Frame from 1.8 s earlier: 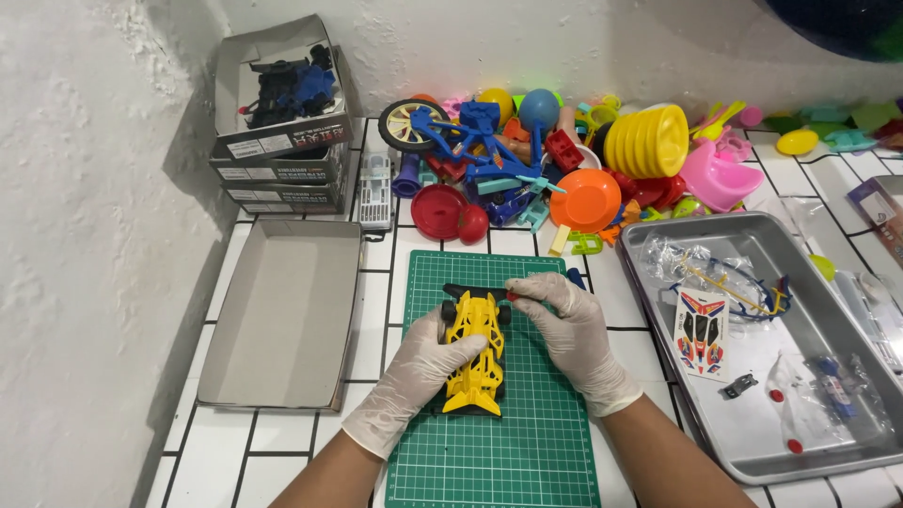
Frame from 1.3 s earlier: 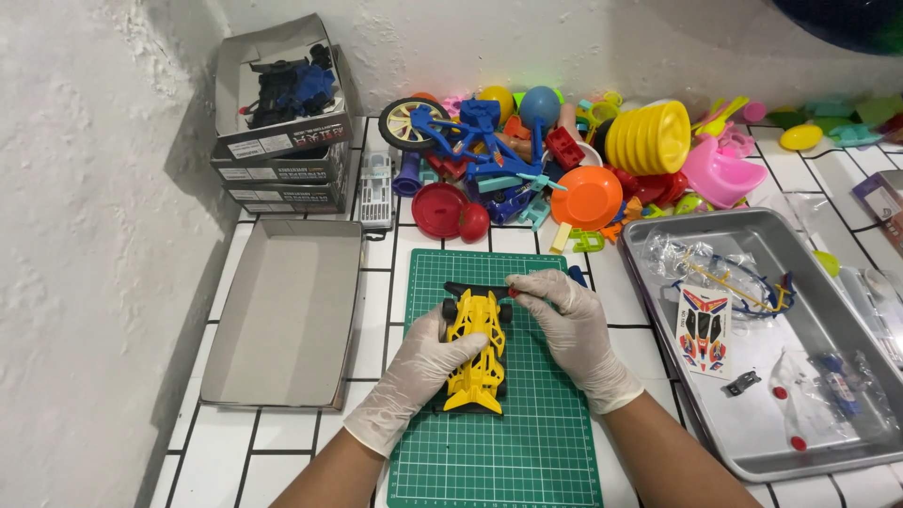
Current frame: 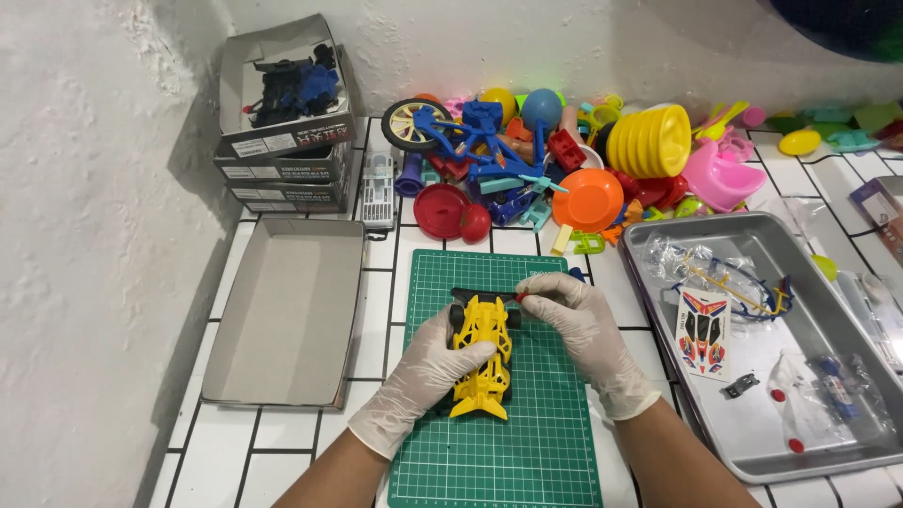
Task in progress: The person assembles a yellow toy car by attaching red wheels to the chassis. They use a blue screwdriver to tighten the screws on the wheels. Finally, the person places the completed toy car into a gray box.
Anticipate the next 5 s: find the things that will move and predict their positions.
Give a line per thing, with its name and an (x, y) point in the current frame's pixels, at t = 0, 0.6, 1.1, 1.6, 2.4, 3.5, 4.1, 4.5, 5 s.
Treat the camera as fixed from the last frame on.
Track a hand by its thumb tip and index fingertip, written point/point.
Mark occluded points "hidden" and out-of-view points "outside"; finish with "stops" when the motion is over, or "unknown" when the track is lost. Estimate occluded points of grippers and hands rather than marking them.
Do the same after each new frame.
small red roller wheel: (521, 298) (520, 296) (517, 295) (519, 295) (516, 292) (505, 283) (509, 292) (511, 297) hidden
small red roller wheel: (777, 395) (777, 395) (777, 395) (777, 395) (777, 395) (777, 395) (772, 375) (767, 360) (495, 282)
left hand: (509, 350)/(496, 318) (506, 346)/(493, 317) (507, 346)/(493, 318) (507, 345)/(494, 317) (502, 342)/(493, 316) (494, 337)/(482, 310) (490, 344)/(477, 300) (490, 337)/(482, 313) (500, 341)/(486, 283)
right hand: (522, 300)/(523, 288) (515, 304)/(520, 297) (514, 303)/(516, 285) (515, 303)/(517, 286) (514, 301)/(517, 284) (690, 400)/(688, 379) (774, 390)/(770, 394) (779, 359)/(774, 342) (490, 292)/(490, 265)

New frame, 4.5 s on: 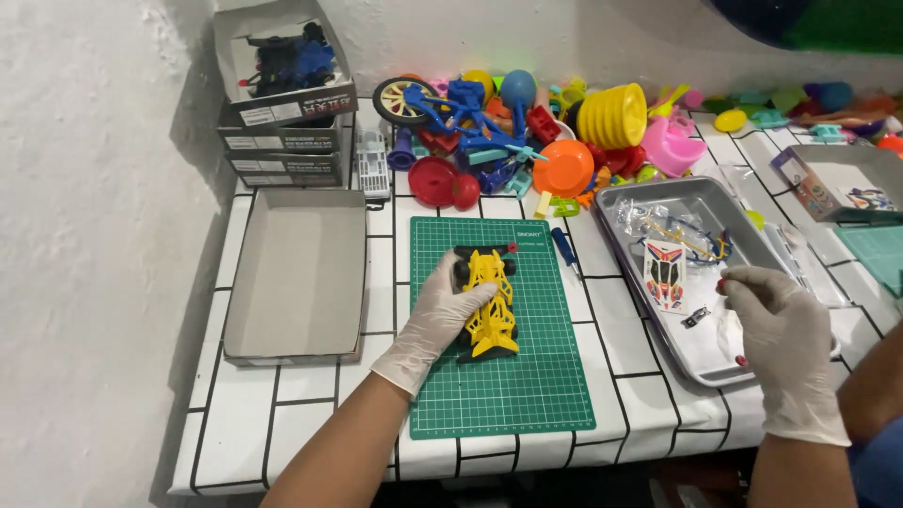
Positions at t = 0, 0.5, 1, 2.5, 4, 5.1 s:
small red roller wheel: (722, 286) (501, 231) (472, 245) (464, 245) (464, 255) (464, 254)
left hand: (496, 284)/(486, 266) (506, 286)/(487, 239) (507, 283)/(487, 241) (514, 278)/(495, 252) (494, 283)/(477, 244) (495, 282)/(479, 245)
right hand: (731, 285)/(726, 273) (495, 243)/(494, 219) (475, 251)/(468, 237) (624, 233)/(619, 221) (805, 319)/(786, 313) (775, 300)/(754, 302)

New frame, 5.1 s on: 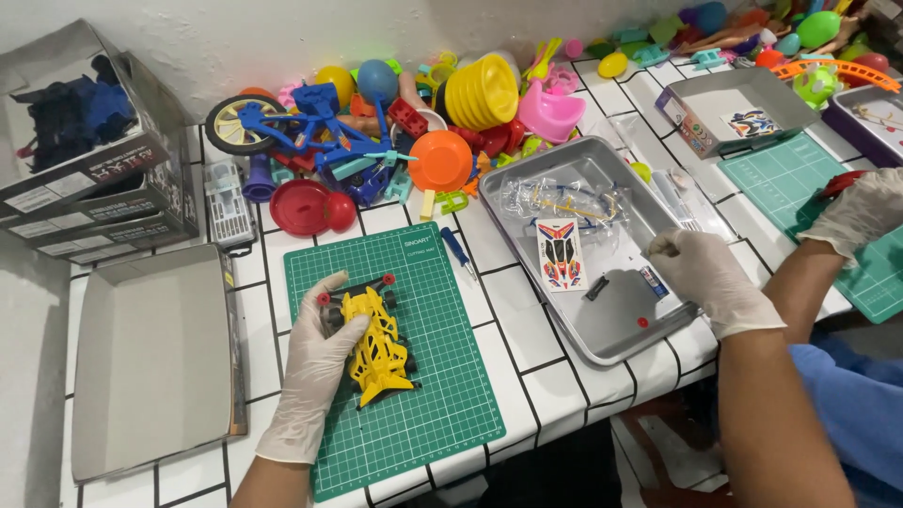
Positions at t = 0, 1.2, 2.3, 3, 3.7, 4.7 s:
colorful sticker sheet: (560, 255) (560, 255) (639, 221) (636, 254) (638, 258) (639, 241)
right hand: (665, 258)/(649, 261) (586, 314)/(590, 321) (655, 209)/(657, 213) (649, 243)/(645, 252) (594, 191)/(584, 179) (635, 225)/(655, 224)

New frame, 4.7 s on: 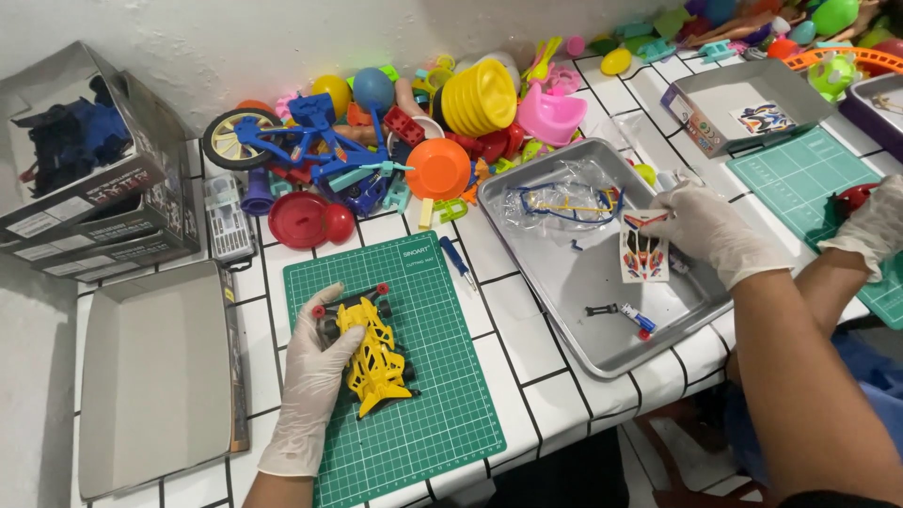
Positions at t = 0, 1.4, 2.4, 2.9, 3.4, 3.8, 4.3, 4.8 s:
colorful sticker sheet: (645, 246) (608, 233) stops
blue and white battery: (679, 262) (641, 266) (640, 307) (601, 330) (581, 311) (597, 327) (631, 282) (629, 286)
right hand: (641, 228)/(662, 227) (647, 275)/(655, 285) (654, 326)/(662, 331) (615, 341)/(610, 346) (591, 324)/(581, 312) (611, 341)/(612, 355) (637, 290)/(640, 294) (621, 308)/(615, 296)

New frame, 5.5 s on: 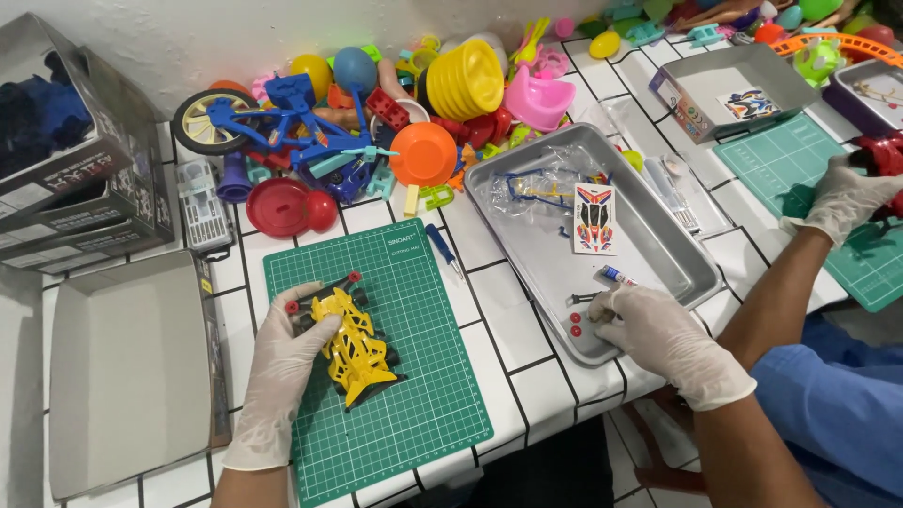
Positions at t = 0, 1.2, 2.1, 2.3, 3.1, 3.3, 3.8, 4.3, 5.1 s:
yellow toy car: (350, 344) (356, 362) (360, 369) (361, 370) (363, 370) (365, 370) (362, 371) stops
small red roller wheel: (354, 277) (362, 292) (365, 298) (366, 299) (365, 297) (367, 298) (367, 300) (365, 300) (362, 305)
small red roller wheel: (292, 308) (301, 325) (316, 338) (317, 339) (323, 339) (325, 340) (323, 344) (323, 345) (322, 351)
left hand: (341, 319)/(321, 286) (364, 337)/(356, 299) (373, 339)/(361, 291) (372, 339)/(358, 292) (372, 343)/(357, 290) (373, 341)/(358, 289) (373, 347)/(357, 292) (373, 346)/(356, 292) (363, 348)/(357, 293)
right hand: (604, 329)/(597, 324) (419, 313)/(416, 308) (371, 298)/(371, 294) (370, 298)/(371, 292) (374, 295)/(373, 294) (376, 296)/(376, 294) (373, 298)/(372, 298) stops

